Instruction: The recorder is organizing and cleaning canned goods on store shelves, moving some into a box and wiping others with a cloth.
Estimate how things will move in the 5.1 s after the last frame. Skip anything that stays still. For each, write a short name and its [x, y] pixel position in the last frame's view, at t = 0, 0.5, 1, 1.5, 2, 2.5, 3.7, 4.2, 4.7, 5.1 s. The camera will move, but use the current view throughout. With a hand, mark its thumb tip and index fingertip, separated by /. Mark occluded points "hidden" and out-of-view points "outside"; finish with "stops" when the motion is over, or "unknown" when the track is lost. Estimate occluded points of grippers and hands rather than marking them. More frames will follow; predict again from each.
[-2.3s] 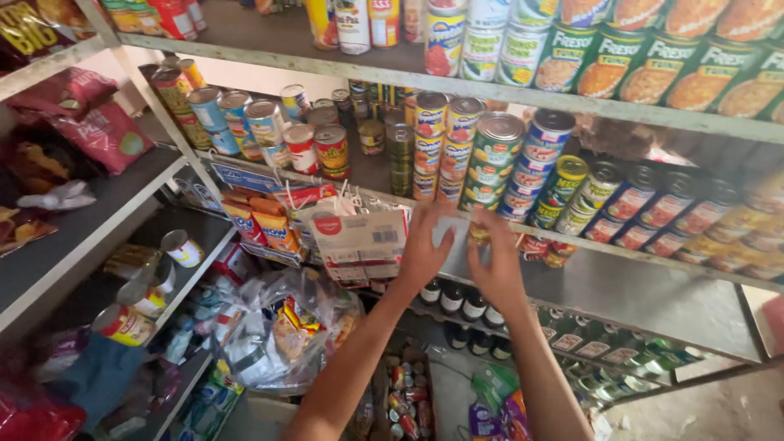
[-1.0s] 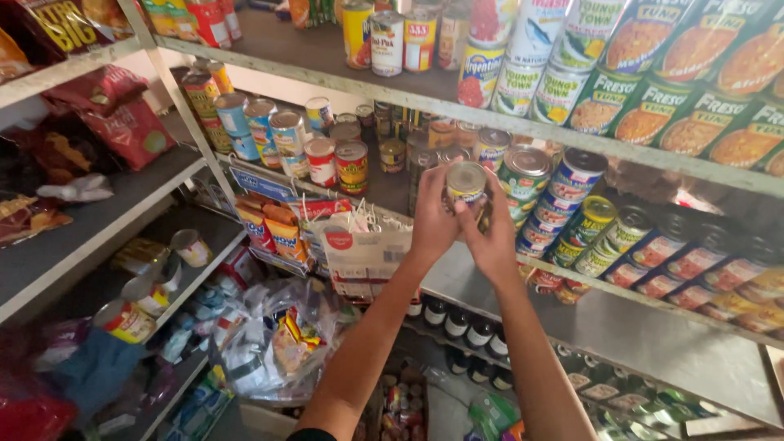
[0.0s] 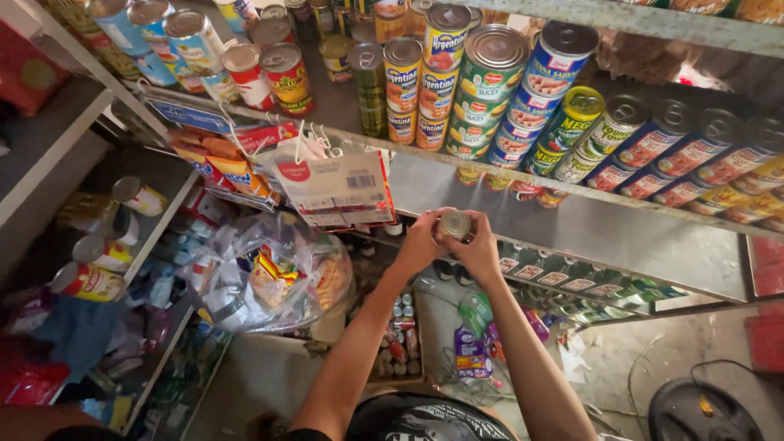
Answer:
small yellow Argentina corned beef can: [454, 228] [458, 221] [433, 191] [369, 82] outside outside outside stops
small yellow Argentina corned beef can: [446, 37] [446, 37] [446, 37] [446, 37] [446, 37] [446, 37] [446, 37] [422, 59] outside outside
left hand: [452, 240]/[449, 208] [453, 233]/[452, 198] [437, 214]/[424, 155] [359, 136]/[338, 33] outside outside [415, 79]/[379, 15] [429, 76]/[396, 19] [357, 29]/outside outside
right hand: [442, 236]/[460, 215] [447, 229]/[466, 206] [419, 202]/[447, 164] [343, 107]/[377, 47] outside [340, 10]/outside [432, 108]/[433, 41] [435, 106]/[447, 42] [384, 66]/outside outside

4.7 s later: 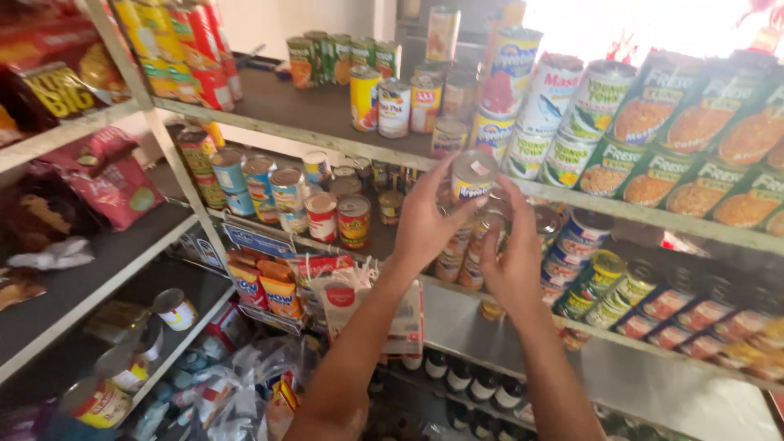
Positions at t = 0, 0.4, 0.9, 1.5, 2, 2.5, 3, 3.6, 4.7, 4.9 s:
small yellow Argentina corned beef can: [472, 179] [444, 92] [447, 94] [444, 97] [450, 98] [450, 108] stops
left hand: [483, 202]/[456, 151] [451, 111]/[425, 65] [448, 112]/[429, 68] [445, 119]/[424, 74] [448, 124]/[430, 79] [440, 141]/[412, 98] [459, 239]/[448, 206] [485, 239]/[481, 208] [467, 246]/[458, 203] [451, 237]/[433, 193]
right hand: [496, 224]/[507, 178] [464, 153]/[459, 98] [457, 160]/[452, 107] [457, 170]/[451, 119] [457, 174]/[450, 121] [475, 191]/[474, 162] [492, 250]/[488, 220] [493, 250]/[489, 223] [495, 259]/[492, 223] [485, 250]/[480, 219]

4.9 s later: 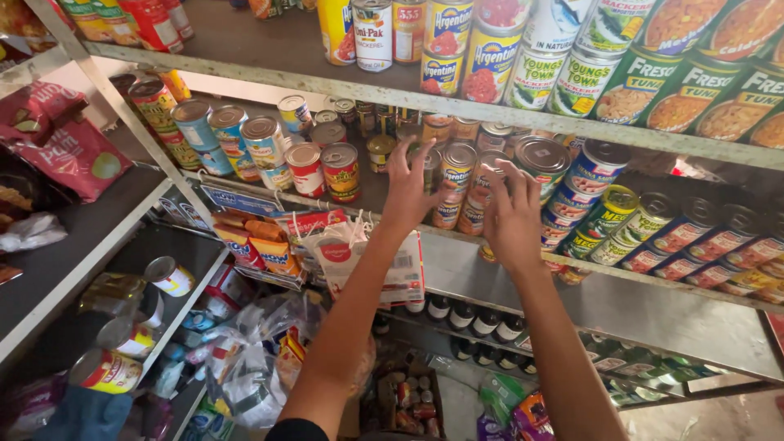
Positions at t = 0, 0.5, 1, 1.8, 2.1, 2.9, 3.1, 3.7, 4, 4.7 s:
dark green can: [426, 163] [425, 171] [428, 175] [425, 190] [435, 163] [403, 41] [398, 47] [389, 52] stops
dark green can: [416, 208] [416, 208] [416, 208] [416, 208] [416, 208] [416, 208] [416, 208] [416, 208] [424, 202] [417, 191]
left hand: [455, 190]/[431, 140] [438, 208]/[407, 155] [437, 209]/[417, 167] [443, 215]/[418, 179] [444, 198]/[420, 144] [416, 87]/[397, 9] [411, 80]/[391, 7] [415, 192]/[409, 163] [430, 221]/[411, 179] [435, 207]/[412, 168]
right hand: [495, 204]/[489, 169] [472, 199]/[469, 167] [434, 243]/[434, 211] [440, 225]/[456, 195] [443, 192]/[466, 160] [422, 111]/[417, 59] [417, 119]/[413, 73] [432, 199]/[419, 180] [431, 241]/[422, 208] [427, 228]/[441, 186]

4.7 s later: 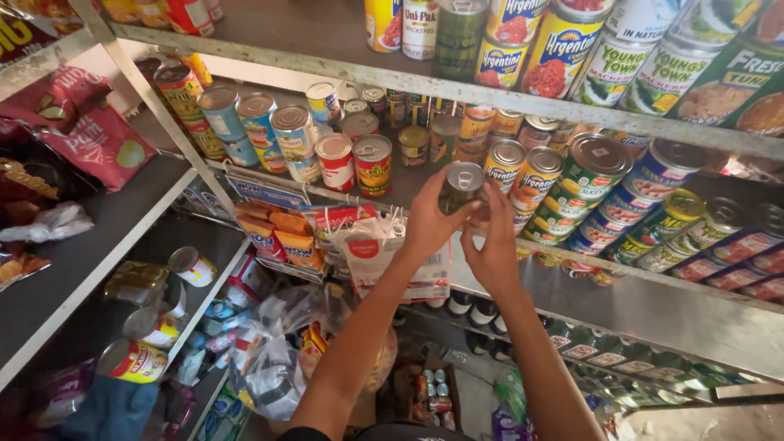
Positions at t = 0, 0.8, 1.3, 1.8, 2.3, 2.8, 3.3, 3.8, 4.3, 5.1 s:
dark green can: [461, 189] outside outside outside outside outside outside outside stops
left hand: [478, 206]/[455, 163] [513, 26]/outside outside outside outside outside [473, 7]/outside [471, 12]/outside [462, 40]/outside [516, 187]/[498, 144]
right hand: [468, 227]/[489, 185] [506, 72]/outside [508, 34]/outside [499, 45]/outside [494, 55]/outside [494, 73]/outside [494, 76]/[490, 0] [499, 78]/[488, 4] [530, 108]/[517, 54] [531, 201]/[531, 160]

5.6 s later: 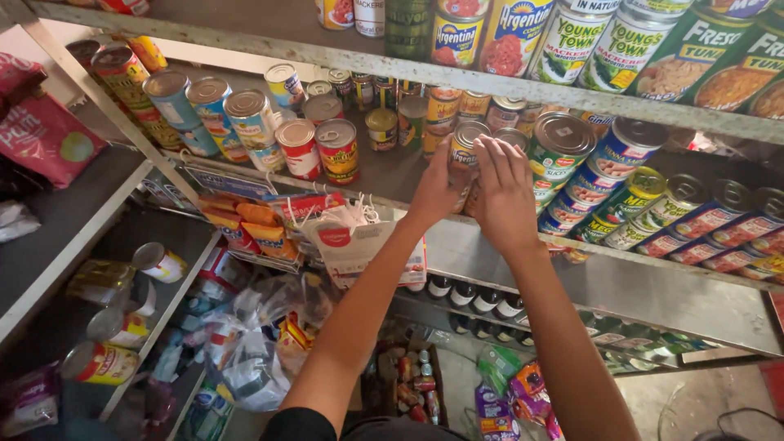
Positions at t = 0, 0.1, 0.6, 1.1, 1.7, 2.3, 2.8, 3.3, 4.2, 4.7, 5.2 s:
orange Argentina tocino can: [466, 148] [465, 149] [481, 120] [419, 49] outside outside [361, 8] stops
orange Argentina tocino can: [511, 140] [511, 140] hidden hidden hidden hidden hidden [506, 162] [395, 26] outside outside
left hand: [473, 173]/[454, 132] [473, 173]/[453, 133] [493, 159]/[466, 101] [428, 87]/[396, 14] [376, 6]/outside [371, 25]/outside [450, 156]/[449, 119] [506, 180]/[490, 134] [420, 69]/outside outside outside
right hand: [482, 181]/[480, 141] [483, 187]/[479, 142] [493, 165]/[511, 120] [420, 117]/[451, 37] [389, 56]/outside [390, 83]/[374, 8] [455, 168]/[451, 129] [519, 197]/[516, 153] [408, 83]/outside outside outside

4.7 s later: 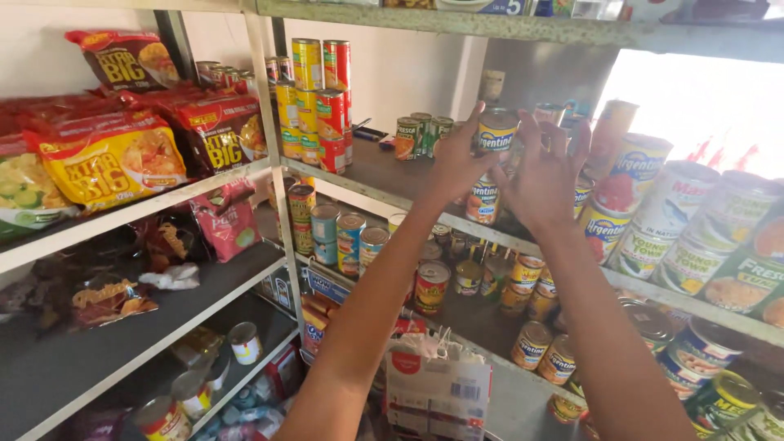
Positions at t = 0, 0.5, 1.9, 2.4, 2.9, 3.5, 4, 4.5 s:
orange Argentina tocino can: [495, 135] [490, 137] [500, 143] [507, 146] hidden hidden hidden hidden
blue Vienna sausage can: [707, 345] [707, 345] [707, 345] [707, 345] [707, 345] [707, 345] [707, 345] [732, 325]
left hand: [504, 157]/[478, 100] [502, 154]/[477, 104] [505, 161]/[486, 127] [495, 179]/[466, 147] [566, 369]/[578, 341] outside [744, 433]/[744, 395] [715, 383]/[714, 330]
right hand: [493, 166]/[525, 112] [497, 169]/[516, 113] [496, 186]/[535, 129] [517, 199]/[561, 141] [576, 370]/[595, 335] outside outside [736, 356]/outside

